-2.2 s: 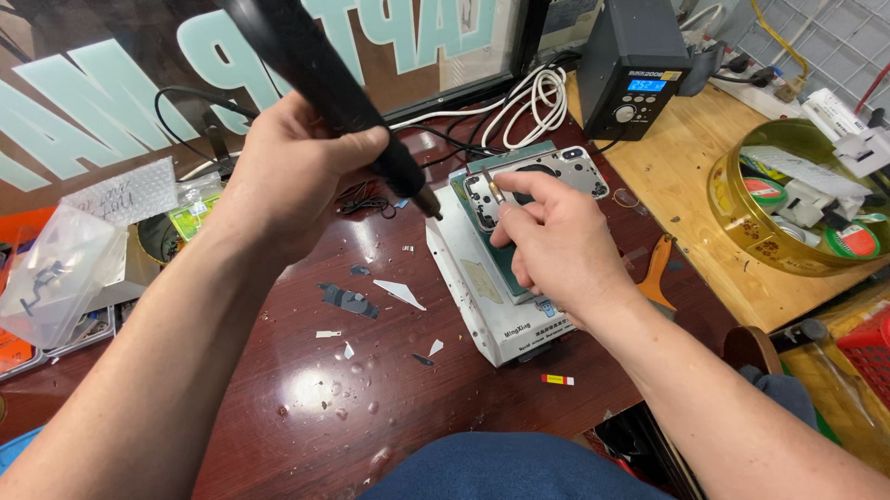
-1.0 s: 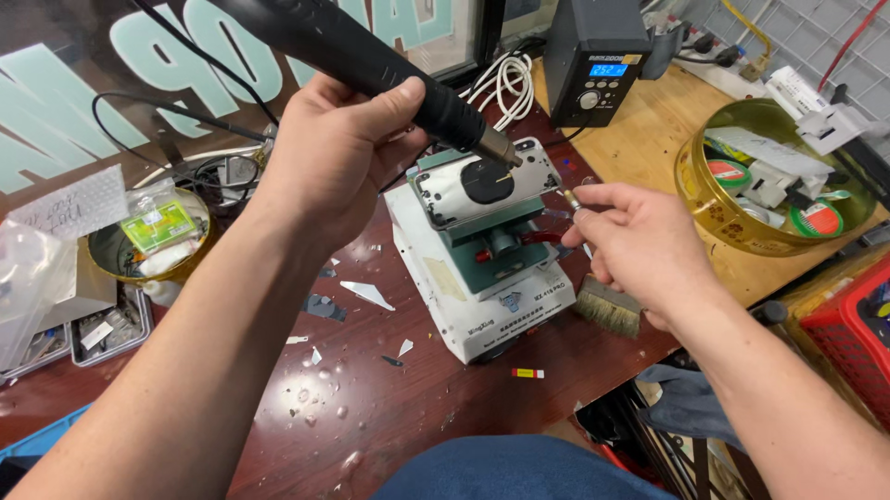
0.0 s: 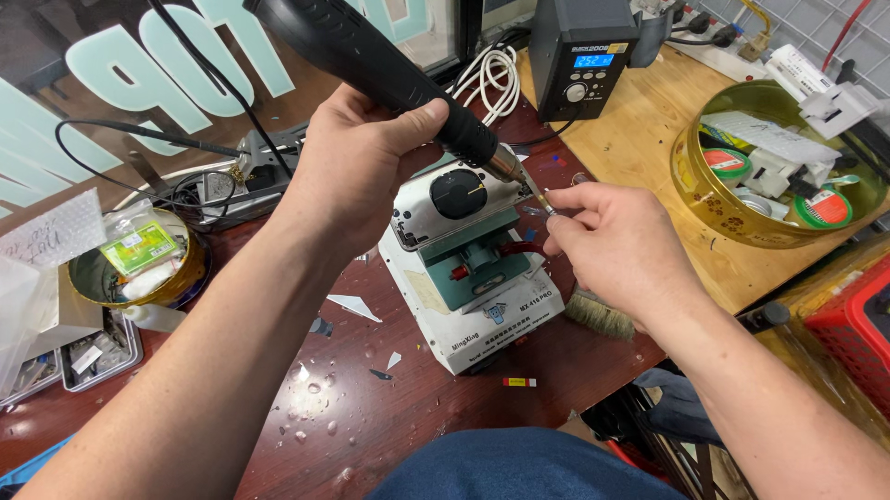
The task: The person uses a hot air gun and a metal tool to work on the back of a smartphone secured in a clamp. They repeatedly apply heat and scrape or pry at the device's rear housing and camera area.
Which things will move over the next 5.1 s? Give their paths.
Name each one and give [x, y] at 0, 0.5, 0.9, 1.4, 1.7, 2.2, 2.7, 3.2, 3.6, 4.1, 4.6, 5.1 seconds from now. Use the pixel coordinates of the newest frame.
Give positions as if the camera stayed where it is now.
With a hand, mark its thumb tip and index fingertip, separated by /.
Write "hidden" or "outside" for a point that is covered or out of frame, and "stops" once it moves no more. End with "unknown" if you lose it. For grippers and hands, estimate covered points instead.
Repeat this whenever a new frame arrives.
black hot air gun: [382, 76] [384, 78] [382, 79] [375, 77] [369, 78] [369, 79] [379, 63] [371, 54] [298, 142] [288, 240] [277, 253] [255, 209]
thin metal scraping knife: [547, 207] [551, 207] [543, 199] [545, 203] [538, 196] [542, 196] [536, 188] [584, 187] [583, 214] [624, 216] [588, 227] [575, 158]
left hand: [439, 109]/[427, 90] [438, 109]/[427, 94] [435, 109]/[424, 94] [428, 109]/[420, 92] [422, 108]/[413, 95] [421, 109]/[411, 94] [424, 91]/[417, 70] [415, 75]/[406, 58] [351, 181]/[351, 169] [305, 280]/[314, 258] [296, 291]/[301, 269] [286, 256]/[290, 230]
right hand: [550, 221]/[545, 204] [559, 225]/[549, 208] [551, 213]/[539, 194] [555, 218]/[547, 200] [546, 211]/[539, 191] [547, 211]/[543, 198] [541, 198]/[548, 198] [571, 164]/[580, 161] [591, 230]/[592, 216] [595, 220]/[586, 242] [549, 239]/[551, 243] [546, 178]/[546, 189]

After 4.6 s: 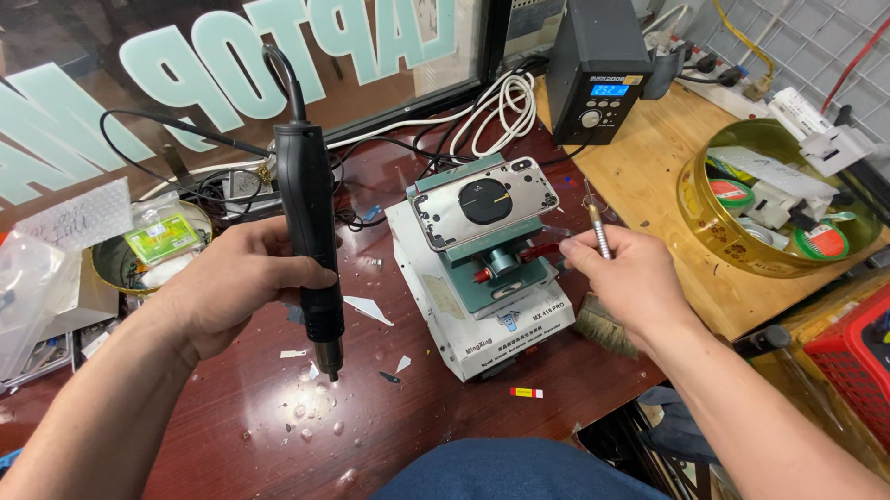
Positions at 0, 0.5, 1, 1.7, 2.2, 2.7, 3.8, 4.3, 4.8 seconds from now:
black hot air gun: [311, 239] [296, 195] [245, 170] [324, 165] [324, 173] [289, 69] [366, 79] [352, 77] [355, 74]
thin metal scraping knife: [601, 236] [591, 171] [508, 106] [593, 214] [601, 235] [561, 166] [513, 174] [520, 175] [513, 172]
left hand: [326, 275]/[331, 256] [321, 241]/[326, 218] [284, 218]/[281, 193] [356, 212]/[354, 191] [353, 218]/[356, 202] [314, 79]/[305, 77] [414, 108]/[410, 82] [395, 98]/[385, 72] [399, 99]/[391, 74]
right hand: [563, 245]/[564, 251] [562, 189]/[561, 200] [494, 129]/[500, 136] [558, 248]/[573, 241] [576, 253]/[606, 245] [571, 186]/[567, 158] [526, 184]/[519, 173] [532, 183]/[525, 170] [525, 180]/[517, 169]

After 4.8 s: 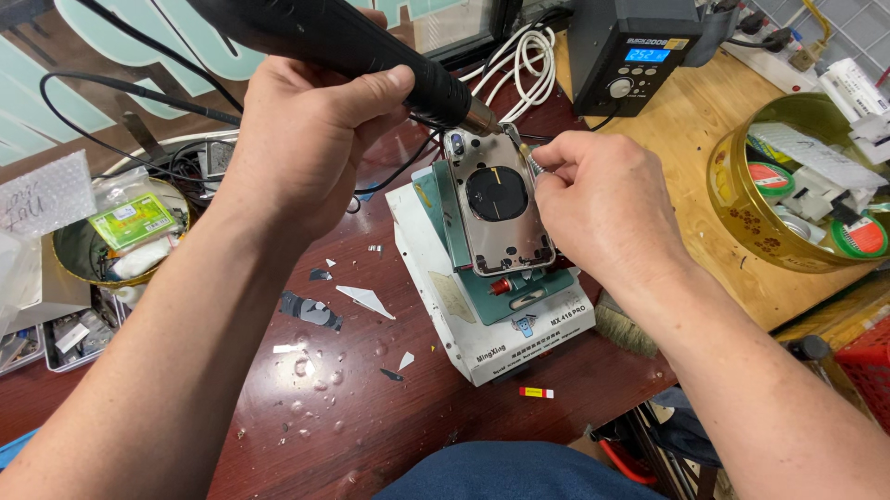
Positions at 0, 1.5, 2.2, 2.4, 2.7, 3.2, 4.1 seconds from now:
black hot air gun: [345, 42] [343, 35] [348, 38] [349, 37] [348, 36] [355, 46] [364, 48]
thin metal scraping knife: [533, 162] [542, 152] [541, 141] [541, 140] [542, 133] [548, 122] [547, 109]
left hand: [401, 75]/[392, 41] [402, 68]/[394, 36] [405, 72]/[376, 18] [408, 69]/[383, 16] [411, 66]/[389, 25] [420, 76]/[390, 26] [429, 75]/[400, 30]
right hand: [547, 174]/[538, 159] [561, 170]/[552, 158] [563, 149]/[552, 137] [563, 148]/[550, 138] [566, 140]/[552, 128] [573, 126]/[554, 115] [567, 110]/[548, 102]

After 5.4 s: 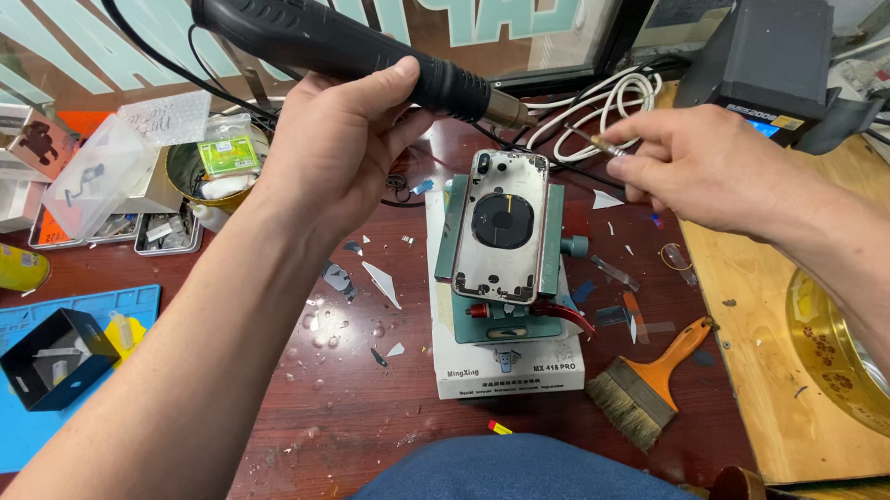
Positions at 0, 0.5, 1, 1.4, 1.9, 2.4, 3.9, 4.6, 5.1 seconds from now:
black hot air gun: [359, 56] [365, 69] [363, 65] [355, 61] [356, 65] [357, 66] [349, 57] [326, 70] [317, 67]
thin metal scraping knife: [609, 147] [583, 161] [584, 160] [577, 159] [577, 155] [571, 158] [566, 160] [552, 153] [544, 161]
left hand: [401, 70]/[394, 55] [409, 86]/[400, 73] [408, 81]/[400, 71] [403, 80]/[394, 67] [400, 81]/[389, 68] [402, 83]/[393, 69] [392, 74]/[383, 56] [371, 87]/[360, 74] [361, 80]/[353, 63]
right hand: [610, 168]/[604, 153] [601, 160]/[592, 155] [603, 159]/[596, 147] [603, 158]/[591, 152] [600, 153]/[588, 144] [594, 155]/[585, 146] [585, 157]/[574, 148] [568, 147]/[555, 138] [559, 158]/[550, 147]

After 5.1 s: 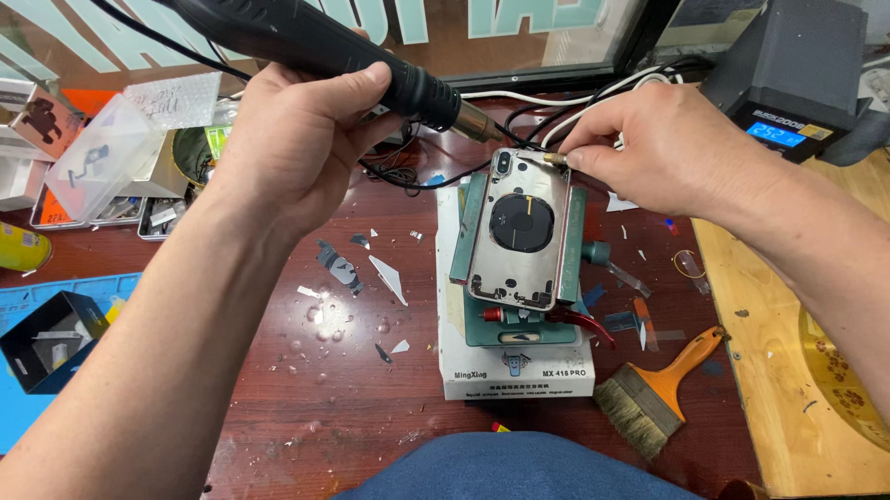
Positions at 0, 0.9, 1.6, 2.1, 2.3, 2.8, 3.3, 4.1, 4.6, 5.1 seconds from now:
black hot air gun: [331, 53] [339, 46] [287, 73] [330, 71] [333, 67] [331, 59] [344, 61] [341, 55] [307, 70] [321, 88]
thin metal scraping knife: [558, 160] [542, 151] [560, 159] [549, 156] [546, 156] [554, 157] [547, 158] [545, 156] [548, 172] [540, 190]
left hand: [377, 68]/[368, 50] [379, 68]/[374, 49] [332, 88]/[320, 66] [373, 84]/[363, 67] [381, 82]/[371, 66] [378, 74]/[371, 61] [389, 77]/[381, 65] [387, 76]/[383, 66] [351, 84]/[345, 76] [367, 105]/[366, 92]
right hand: [574, 157]/[564, 145] [560, 151]/[558, 143] [581, 164]/[577, 150] [570, 157]/[569, 148] [567, 155]/[558, 147] [573, 157]/[568, 147] [567, 155]/[559, 152] [560, 158]/[555, 154] [567, 179]/[568, 167] [553, 193]/[557, 184]

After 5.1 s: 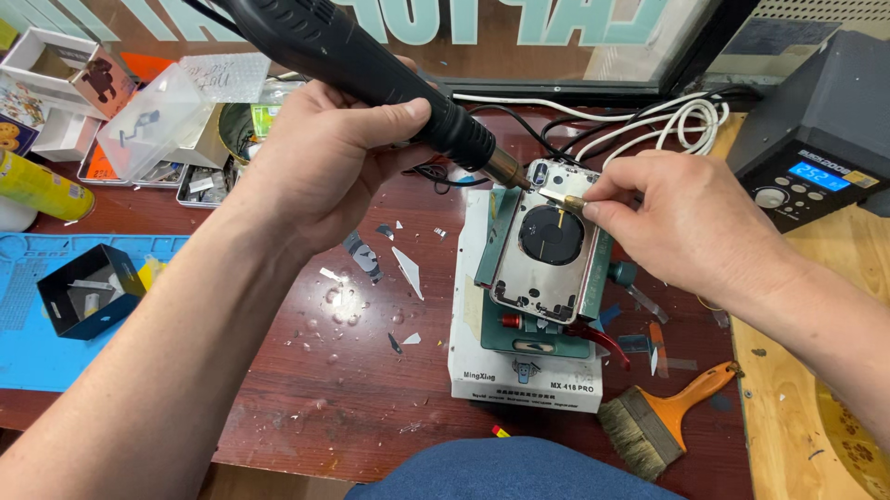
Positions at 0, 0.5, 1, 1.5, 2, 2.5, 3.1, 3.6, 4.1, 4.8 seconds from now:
black hot air gun: [378, 79] [391, 85] [352, 67] [343, 77] [386, 80] [390, 81] [392, 78] [401, 89] stops
thin metal scraping knife: [574, 204] [569, 201] [565, 223] [557, 257] [536, 251] [525, 246] [548, 246] [575, 246] [599, 229] [593, 227]
left hand: [419, 101]/[419, 88] [432, 109]/[435, 92] [392, 94]/[394, 82] [379, 114]/[387, 97] [415, 114]/[423, 93] [419, 115]/[429, 90] [422, 114]/[429, 91] [429, 123]/[439, 99] [431, 121]/[437, 114] [430, 124]/[438, 101]
right hand: [587, 209]/[592, 200] [588, 208]/[592, 201] [581, 248]/[574, 224] [565, 288]/[576, 262] [542, 293]/[550, 267] [531, 277]/[538, 263] [559, 276]/[564, 262] [590, 273]/[593, 255] [612, 256]/[609, 239] [617, 247]/[613, 231]

